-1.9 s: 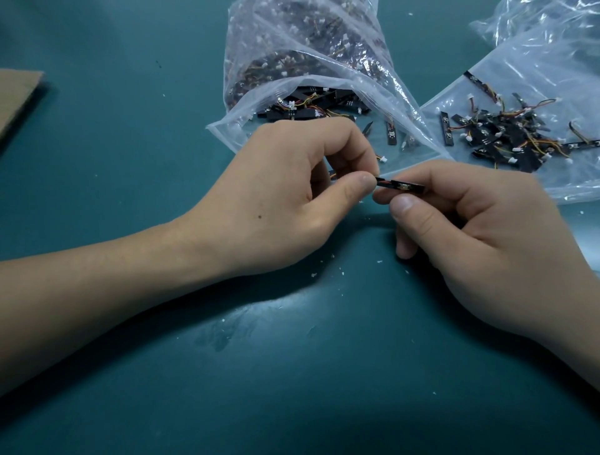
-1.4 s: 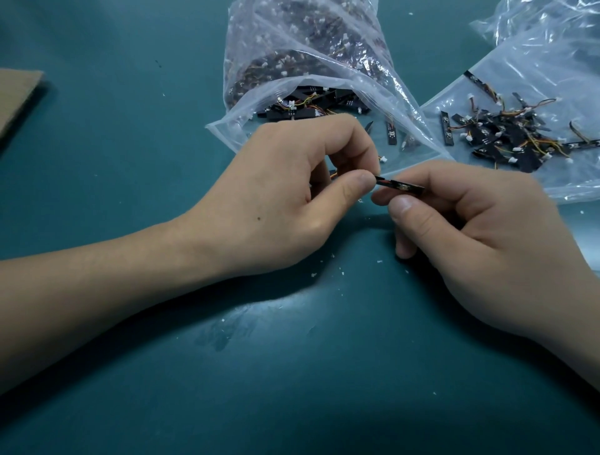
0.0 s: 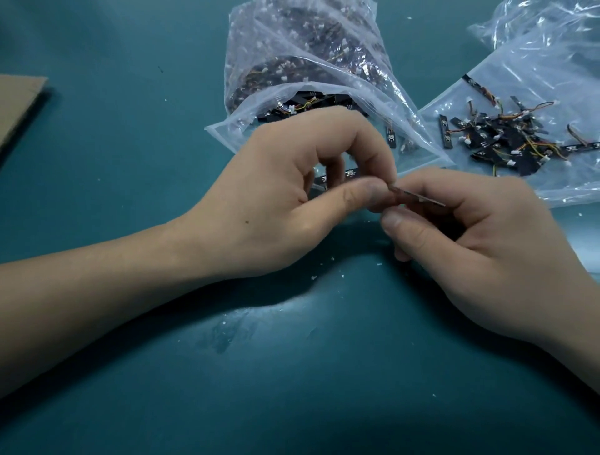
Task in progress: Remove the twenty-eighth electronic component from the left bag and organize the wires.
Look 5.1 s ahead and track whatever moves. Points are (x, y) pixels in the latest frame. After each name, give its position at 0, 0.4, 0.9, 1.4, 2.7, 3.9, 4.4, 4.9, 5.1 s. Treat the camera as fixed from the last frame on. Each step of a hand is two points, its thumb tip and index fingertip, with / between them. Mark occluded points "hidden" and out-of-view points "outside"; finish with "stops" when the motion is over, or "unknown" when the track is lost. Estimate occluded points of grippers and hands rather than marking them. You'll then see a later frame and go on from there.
black circuit strip with colored wires: (414, 195) (421, 202) (396, 160) (384, 185) (389, 192) (389, 199) (391, 208) (392, 200) (391, 207)
left hand: (375, 182)/(378, 184) (395, 190)/(388, 188) (368, 164)/(359, 177) (363, 182)/(352, 195) (369, 193)/(360, 199) (368, 199)/(359, 205) stops
right hand: (385, 215)/(375, 217) (390, 217)/(389, 230) (440, 163)/(419, 203) (390, 210)/(390, 180) (410, 184)/(398, 197) (407, 193)/(398, 209) (403, 207)/(402, 225) (408, 197)/(403, 211) (409, 203)/(405, 217)

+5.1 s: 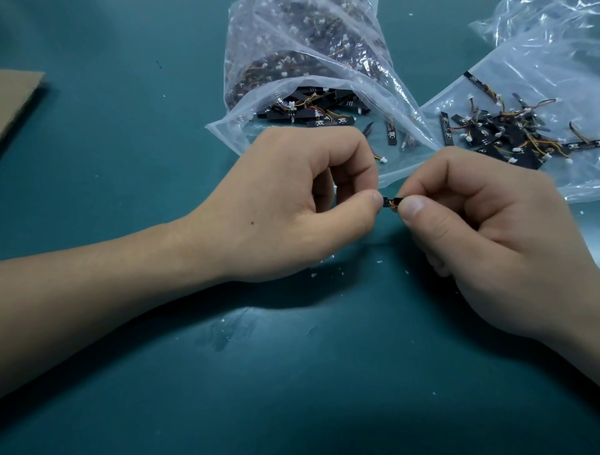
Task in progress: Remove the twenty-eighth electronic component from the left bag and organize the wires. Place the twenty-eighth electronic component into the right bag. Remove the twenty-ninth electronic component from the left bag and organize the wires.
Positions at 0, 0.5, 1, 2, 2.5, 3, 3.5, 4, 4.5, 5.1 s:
black circuit strip with colored wires: (391, 203) (394, 202) (396, 205) (380, 228) (538, 75) hidden hidden hidden hidden hidden
black circuit strip with colored wires: hidden hidden hidden hidden hidden (338, 177) (389, 190) (388, 178) (388, 177) (391, 173)
left hand: (372, 197)/(363, 203) (374, 196)/(364, 201) (376, 197)/(363, 201) (364, 197)/(347, 213) (342, 139)/(347, 162) (344, 181)/(366, 175) (384, 192)/(373, 173) (367, 185)/(375, 194) (358, 173)/(377, 187) (362, 166)/(372, 175)
right hand: (409, 199)/(406, 214) (414, 197)/(404, 212) (412, 199)/(408, 218) (388, 240)/(388, 267) (471, 126)/(444, 152) (395, 198)/(392, 217) (406, 182)/(399, 219) (422, 170)/(402, 202) (419, 170)/(403, 204) (425, 168)/(410, 205)

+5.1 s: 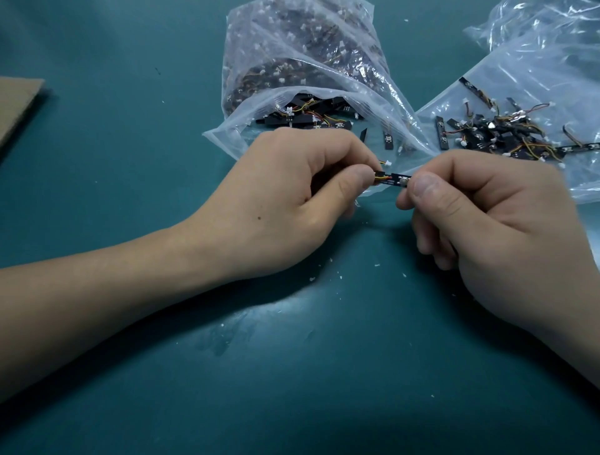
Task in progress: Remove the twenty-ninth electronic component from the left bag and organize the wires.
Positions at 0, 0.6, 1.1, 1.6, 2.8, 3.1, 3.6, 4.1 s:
left hand: (359, 171)/(370, 180) (371, 188)/(375, 193) (358, 188)/(371, 199) (356, 188)/(370, 202) (349, 173)/(369, 168) (355, 169)/(369, 183) (358, 167)/(362, 182) (357, 169)/(360, 188)
right hand: (422, 173)/(407, 210) (424, 171)/(410, 210) (417, 177)/(407, 216) (414, 182)/(403, 218) (416, 172)/(404, 206) (417, 175)/(404, 209) (408, 182)/(401, 215) (405, 184)/(399, 217)

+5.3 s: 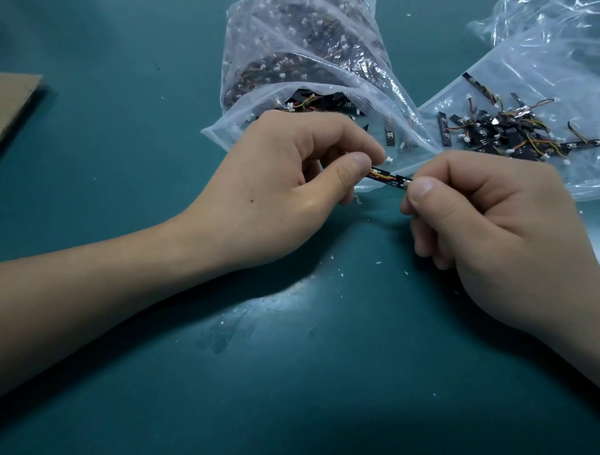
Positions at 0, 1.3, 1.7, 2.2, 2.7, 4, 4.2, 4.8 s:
black circuit strip with colored wires: (386, 177) (384, 186) (381, 190) (382, 192) (392, 187) (387, 190) (392, 188) (384, 200)
left hand: (359, 157)/(377, 159) (364, 164)/(357, 191) (358, 169)/(355, 193) (358, 174)/(354, 196) (369, 181)/(369, 201) (379, 198)/(367, 214) (375, 202)/(359, 215) (364, 212)/(348, 222)
right hand: (414, 180)/(410, 218) (406, 191)/(407, 225) (403, 192)/(403, 227) (403, 194)/(409, 230) (426, 176)/(417, 212) (380, 207)/(393, 187) (406, 187)/(413, 193) (398, 195)/(389, 193)

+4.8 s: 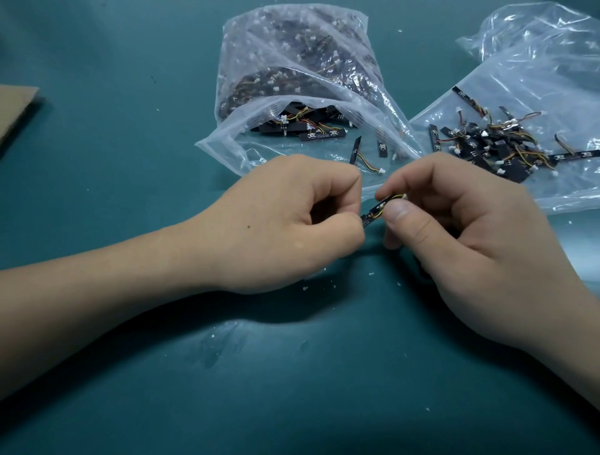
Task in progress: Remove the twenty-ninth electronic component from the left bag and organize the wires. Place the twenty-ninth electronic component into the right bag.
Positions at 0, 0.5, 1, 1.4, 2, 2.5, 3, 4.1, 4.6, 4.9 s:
black circuit strip with colored wires: (357, 152) (357, 152) (357, 152) (357, 152) (357, 152) (357, 152) (357, 152) (357, 152) (361, 183) (359, 187)
left hand: (356, 224)/(340, 234) (358, 224)/(341, 235) (356, 222)/(342, 235) (354, 221)/(342, 232) (354, 218)/(344, 231) (358, 214)/(347, 227) (357, 205)/(348, 215) (351, 202)/(352, 167) (347, 167)/(355, 174) (352, 197)/(370, 174)
right hand: (390, 206)/(381, 205) (390, 213)/(390, 222) (390, 210)/(389, 219) (391, 206)/(393, 214) (393, 204)/(395, 214) (397, 203)/(399, 213) (397, 202)/(397, 218) (370, 231)/(375, 253) (431, 197)/(429, 231) (413, 221)/(410, 216)

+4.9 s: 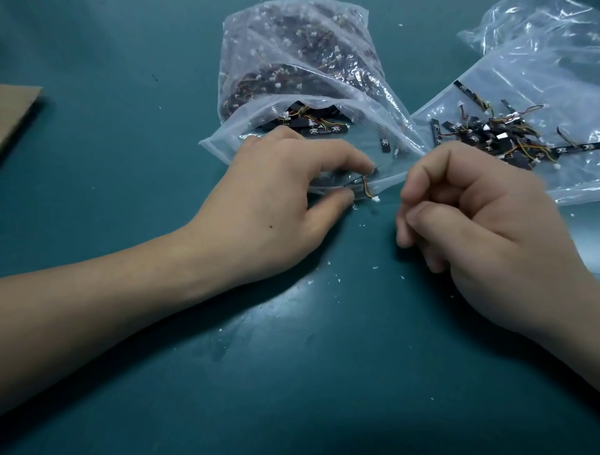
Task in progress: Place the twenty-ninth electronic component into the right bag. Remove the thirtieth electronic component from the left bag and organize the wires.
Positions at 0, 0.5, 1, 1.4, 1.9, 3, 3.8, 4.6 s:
black circuit strip with colored wires: (362, 181) (377, 182) (386, 183) (383, 185) (379, 186) (382, 195) (378, 180) (377, 190)
left hand: (355, 191)/(372, 169) (360, 182)/(372, 178) (375, 185)/(376, 148) (375, 197)/(374, 180) (364, 188)/(367, 185) (364, 199)/(366, 195) (368, 179)/(352, 141) (369, 192)/(367, 183)
right hand: (416, 215)/(413, 209) (384, 210)/(392, 181) (402, 184)/(401, 183) (404, 185)/(405, 180) (396, 192)/(404, 191) (402, 201)/(406, 204) (393, 200)/(406, 194) (395, 201)/(405, 198)

